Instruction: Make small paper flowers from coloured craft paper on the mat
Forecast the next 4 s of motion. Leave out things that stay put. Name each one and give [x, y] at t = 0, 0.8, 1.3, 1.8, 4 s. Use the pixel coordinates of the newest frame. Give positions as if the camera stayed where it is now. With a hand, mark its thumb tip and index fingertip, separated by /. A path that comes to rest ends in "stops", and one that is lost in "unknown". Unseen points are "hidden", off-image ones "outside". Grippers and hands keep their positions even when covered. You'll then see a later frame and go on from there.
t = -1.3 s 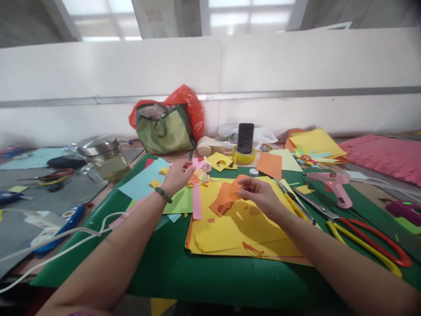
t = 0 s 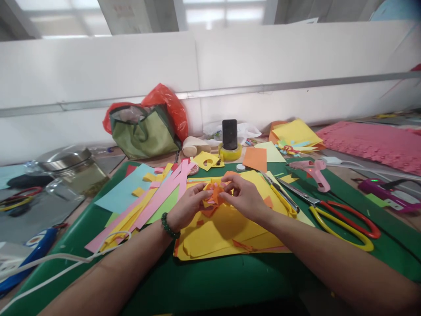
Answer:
orange paper piece: [213, 205] [214, 205] [220, 205] [225, 193] [228, 196]
yellow, pink and orange paper flower: [214, 191] [215, 194] [217, 197] [221, 199] [254, 182]
left hand: [219, 191]/[215, 191] [218, 204]/[219, 192] [219, 209]/[219, 190] [222, 214]/[216, 184] [255, 268]/[250, 234]
right hand: [221, 193]/[221, 183] [219, 200]/[218, 183] [227, 206]/[217, 190] [229, 212]/[216, 196] [372, 226]/[365, 225]

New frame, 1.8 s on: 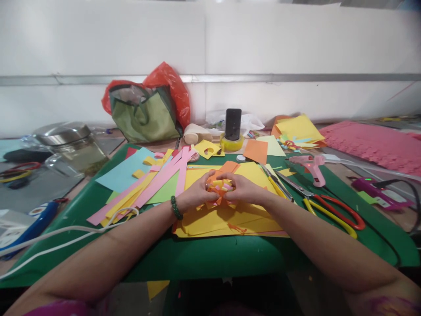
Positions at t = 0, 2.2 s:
yellow, pink and orange paper flower: [220, 185] [254, 168]
left hand: [220, 199]/[215, 172] [248, 244]/[245, 216]
right hand: [226, 197]/[214, 182] [361, 213]/[355, 210]

